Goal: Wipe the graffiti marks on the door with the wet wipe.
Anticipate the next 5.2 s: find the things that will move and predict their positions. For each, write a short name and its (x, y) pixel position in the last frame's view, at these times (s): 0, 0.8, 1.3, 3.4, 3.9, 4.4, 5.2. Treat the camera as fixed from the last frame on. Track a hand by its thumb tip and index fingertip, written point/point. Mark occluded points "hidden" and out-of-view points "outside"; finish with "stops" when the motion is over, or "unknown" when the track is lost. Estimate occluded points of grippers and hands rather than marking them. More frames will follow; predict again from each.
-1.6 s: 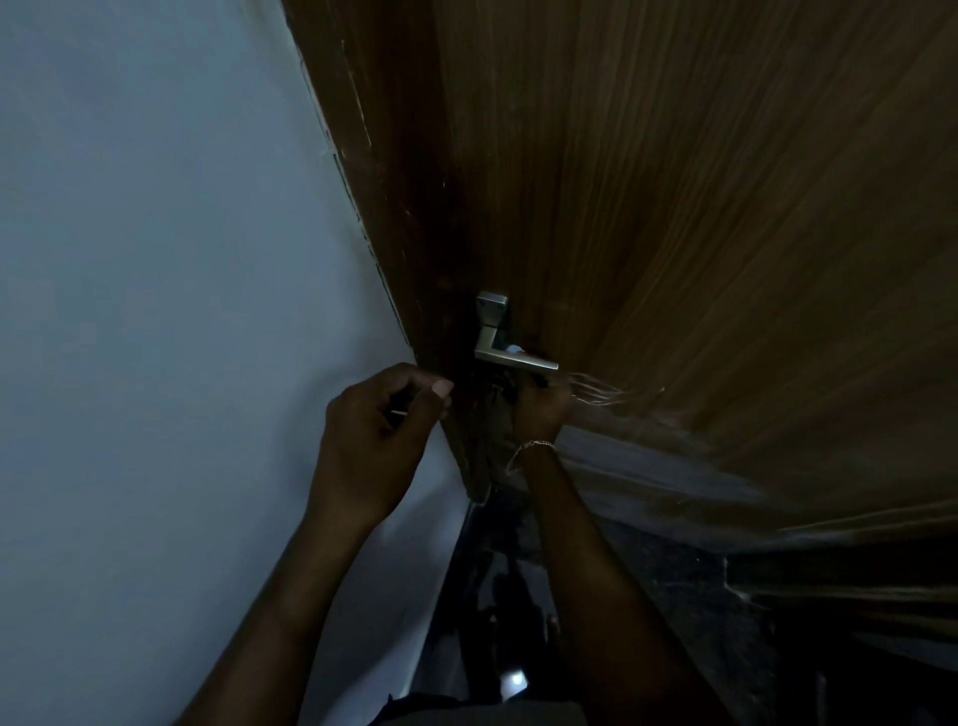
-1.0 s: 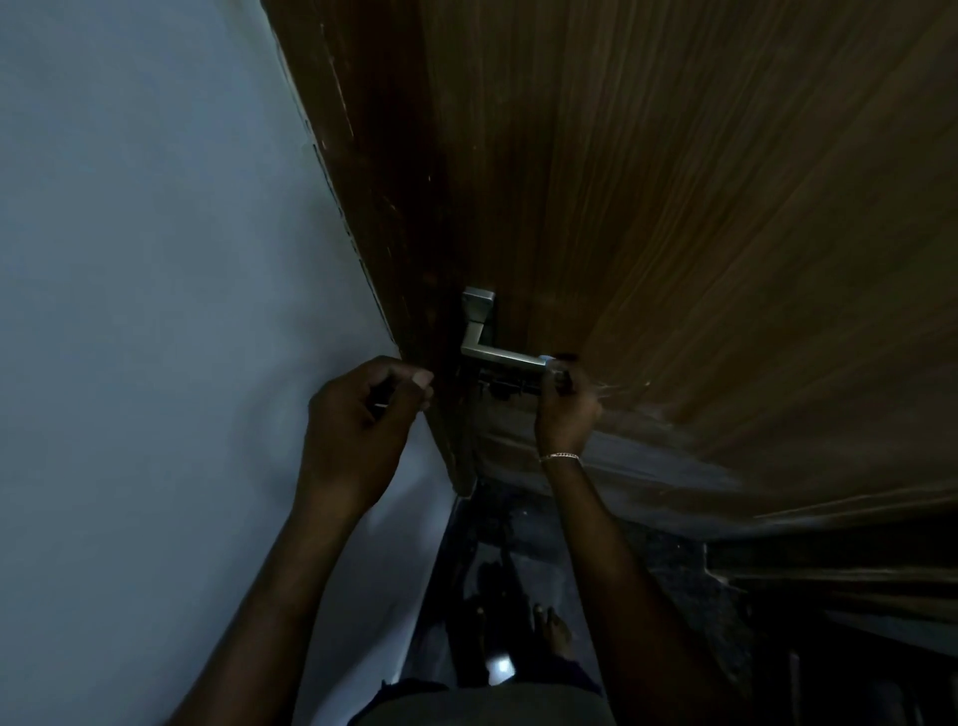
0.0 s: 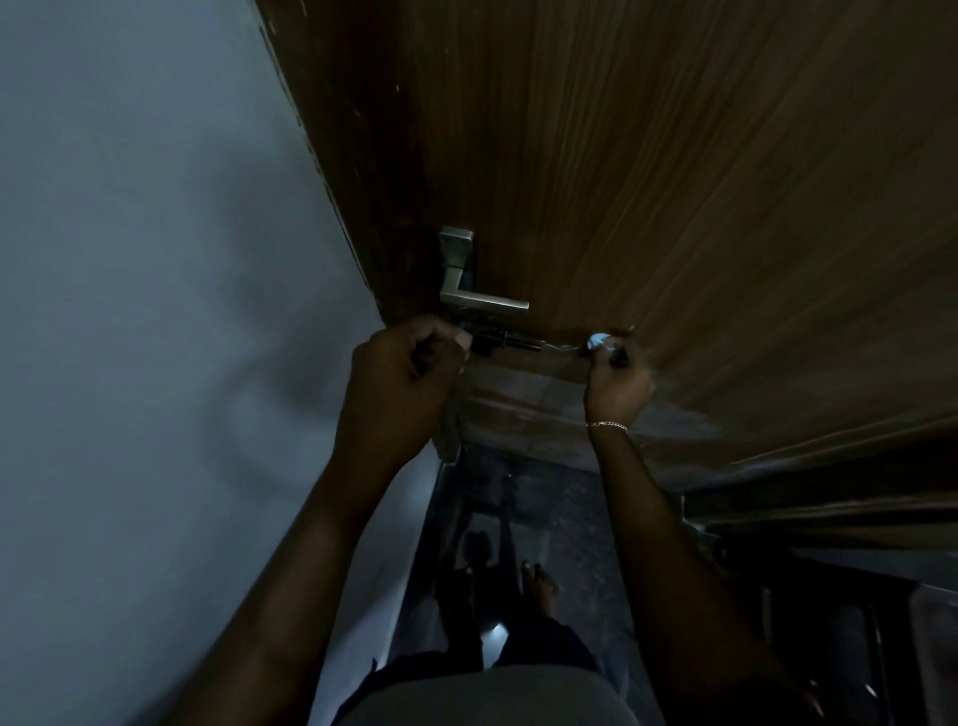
light blue wet wipe: (599, 341) (600, 330) (616, 331) hidden hidden (530, 338) (522, 334)
left hand: (460, 334)/(467, 343) (443, 372)/(453, 376) (457, 366)/(466, 371) unknown
right hand: (606, 346)/(606, 342) (610, 337)/(609, 331) (621, 335)/(623, 333) unknown

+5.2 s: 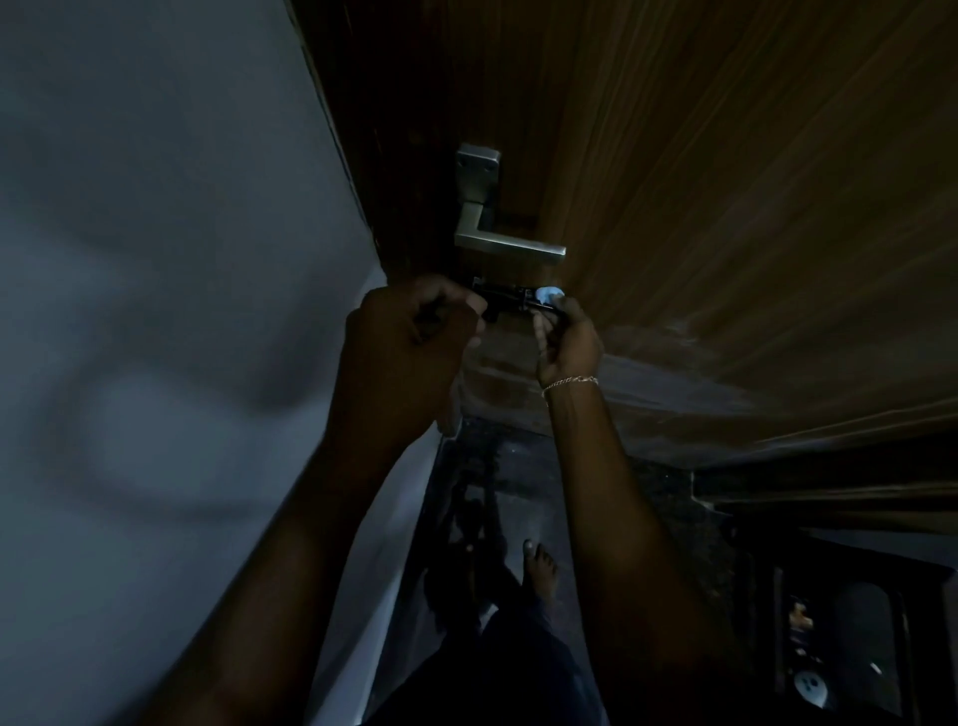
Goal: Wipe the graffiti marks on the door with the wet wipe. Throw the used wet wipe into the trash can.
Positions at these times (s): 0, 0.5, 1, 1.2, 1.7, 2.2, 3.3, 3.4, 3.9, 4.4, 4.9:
light blue wet wipe: (549, 295) (540, 293) (539, 294) (537, 293) (528, 286) (502, 287) (579, 318) (567, 337) (474, 570) outside hidden
left hand: (471, 299)/(486, 305) (463, 293)/(474, 302) (452, 289)/(468, 298) (443, 286)/(458, 299) (437, 285)/(451, 294) (430, 281)/(447, 284) (465, 341)/(478, 340) (476, 370)/(481, 358) (493, 591)/(471, 571) outside unknown
right hand: (548, 303)/(547, 299) (548, 298)/(543, 300) (554, 296)/(556, 299) (549, 295)/(556, 299) (532, 291)/(538, 291) (513, 302)/(513, 289) (602, 325)/(600, 311) (584, 342)/(588, 322) (511, 567)/(493, 525) outside unknown

